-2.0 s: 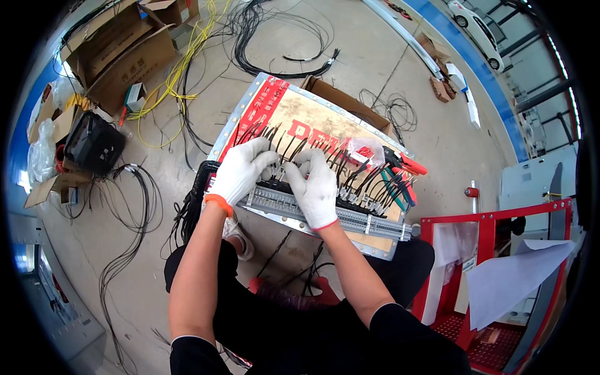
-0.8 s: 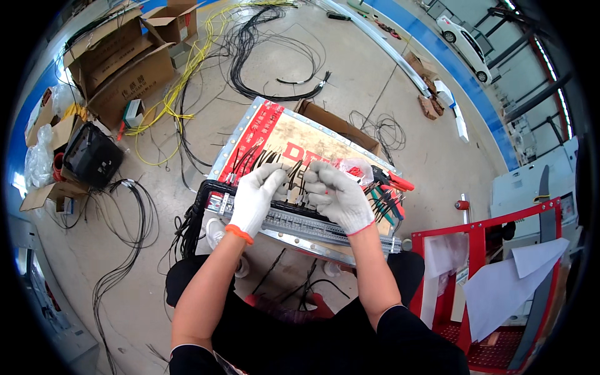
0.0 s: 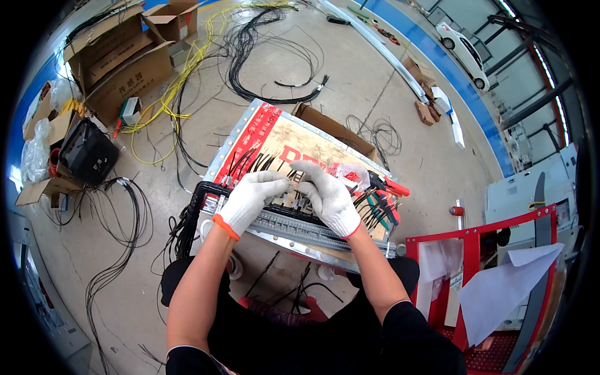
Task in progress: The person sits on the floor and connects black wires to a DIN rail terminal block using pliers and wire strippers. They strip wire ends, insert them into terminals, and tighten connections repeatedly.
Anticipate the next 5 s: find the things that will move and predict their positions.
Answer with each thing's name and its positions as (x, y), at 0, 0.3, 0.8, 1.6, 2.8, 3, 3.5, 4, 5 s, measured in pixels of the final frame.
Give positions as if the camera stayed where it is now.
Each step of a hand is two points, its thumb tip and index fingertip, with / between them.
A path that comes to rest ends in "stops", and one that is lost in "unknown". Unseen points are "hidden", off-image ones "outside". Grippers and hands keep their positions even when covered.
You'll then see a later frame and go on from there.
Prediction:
black wire with white label: (291, 182) (291, 184) (280, 170) (278, 168) (284, 171) (283, 172) (290, 173) (286, 170) (278, 165)
left hand: (286, 181)/(290, 183) (291, 182)/(293, 184) (276, 172)/(281, 168) (275, 169)/(277, 171) (282, 173)/(283, 172) (282, 172)/(284, 167) (286, 173)/(286, 171) (281, 169)/(283, 166) (276, 165)/(278, 167)
right hand: (301, 184)/(298, 172) (298, 184)/(295, 175) (290, 165)/(285, 163) (285, 165)/(290, 164) (290, 164)/(293, 160) (290, 165)/(296, 162) (309, 156)/(302, 161) (296, 156)/(296, 161) (282, 163)/(285, 163)

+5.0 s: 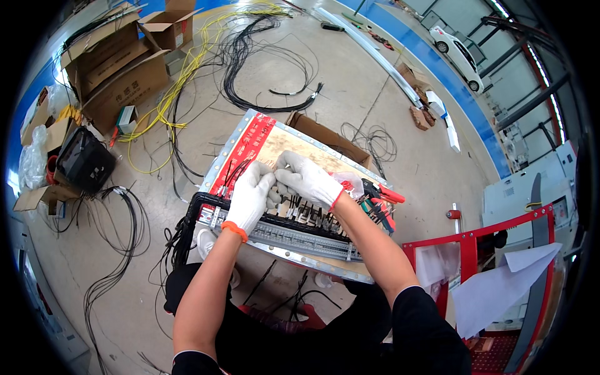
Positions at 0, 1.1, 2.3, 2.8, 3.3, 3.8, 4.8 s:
black wire with white label: (274, 175) (285, 181) (277, 177) (280, 176) (286, 180) stops
left hand: (272, 175)/(274, 178) (280, 176)/(283, 178) (275, 176)/(278, 177) (279, 177)/(281, 180) (282, 181)/(283, 183) (282, 182)/(284, 184) (280, 192)/(280, 173)
right hand: (278, 174)/(280, 174) (295, 163)/(293, 166) (281, 160)/(283, 166) (287, 169)/(285, 168) (287, 171)/(291, 168) (299, 177)/(292, 174) (296, 183)/(295, 181)

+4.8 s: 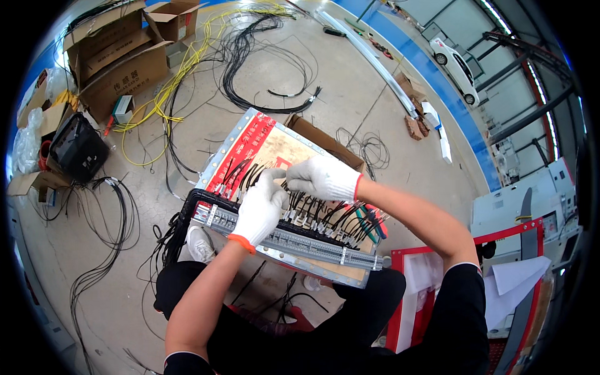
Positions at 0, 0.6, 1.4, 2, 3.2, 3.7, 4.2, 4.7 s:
left hand: (276, 193)/(277, 174) (286, 200)/(285, 196) (287, 207)/(285, 205) (281, 199)/(281, 196) (240, 197)/(248, 189) (232, 192)/(237, 184) (241, 192)/(239, 175) (243, 194)/(239, 178)
right hand: (294, 185)/(292, 183) (300, 198)/(304, 194) (294, 207)/(302, 201) (303, 199)/(307, 193) (303, 216)/(287, 216) (302, 219)/(290, 223) (252, 210)/(249, 203) (254, 208)/(252, 195)

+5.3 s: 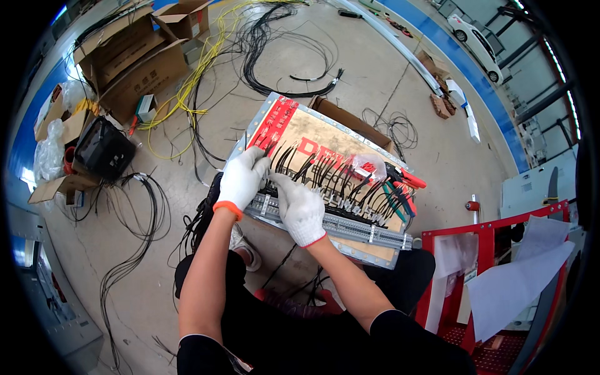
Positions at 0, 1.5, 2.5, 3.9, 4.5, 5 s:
black wire with white label: (267, 156) (272, 161) (278, 163) (279, 160) (274, 156) (273, 153)
left hand: (267, 162)/(263, 155) (267, 174)/(268, 158) (276, 184)/(276, 168) (281, 167)/(284, 157) (275, 157)/(284, 159) (274, 154)/(281, 152)
right hand: (280, 189)/(277, 179) (273, 182)/(281, 179) (284, 163)/(282, 167) (288, 153)/(294, 152) (295, 129)/(295, 132) (277, 148)/(281, 145)

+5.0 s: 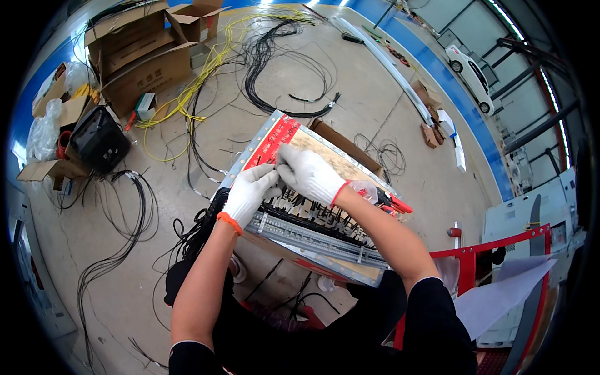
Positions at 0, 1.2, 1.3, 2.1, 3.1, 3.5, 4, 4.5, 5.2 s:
black wire with white label: (277, 169) (279, 168) (280, 167) (286, 170) (287, 173) (291, 177) (289, 180) (293, 180) (288, 187)
left hand: (278, 169)/(283, 168) (279, 175)/(282, 176) (279, 174)/(282, 174) (283, 172)/(285, 173) (284, 176)/(287, 174) (285, 181)/(289, 179) (286, 183)/(289, 180) (287, 184)/(290, 180) (252, 168)/(259, 168)
right hand: (281, 164)/(285, 162) (283, 166)/(286, 166) (284, 165)/(286, 165) (295, 165)/(297, 167) (298, 171)/(295, 167) (301, 177)/(303, 173) (295, 183)/(298, 180) (309, 180)/(312, 170) (305, 228)/(291, 223)

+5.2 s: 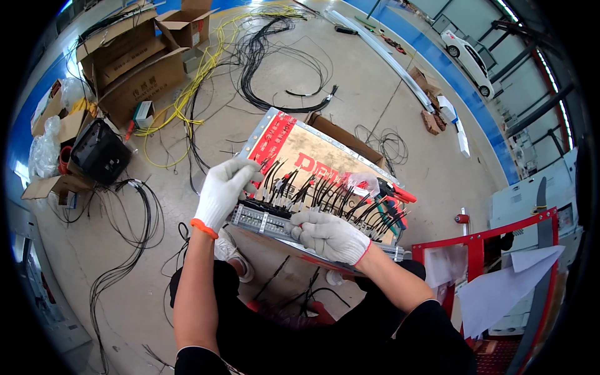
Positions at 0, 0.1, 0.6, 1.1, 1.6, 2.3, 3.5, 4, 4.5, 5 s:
left hand: (248, 169)/(255, 168) (255, 176)/(259, 171) (270, 175)/(266, 171) (269, 172)/(273, 173) (268, 173)/(268, 169) (271, 170)/(271, 166) (270, 169)/(270, 169) (269, 169)/(272, 170) (270, 171)/(270, 172) (265, 168)/(269, 168)
right hand: (305, 225)/(291, 221) (305, 224)/(289, 222) (316, 176)/(303, 176) (284, 150)/(288, 157) (281, 158)/(277, 157) (282, 165)/(280, 162) (278, 164)/(282, 159) (291, 164)/(275, 162) (278, 166)/(285, 171) (281, 165)/(271, 160)

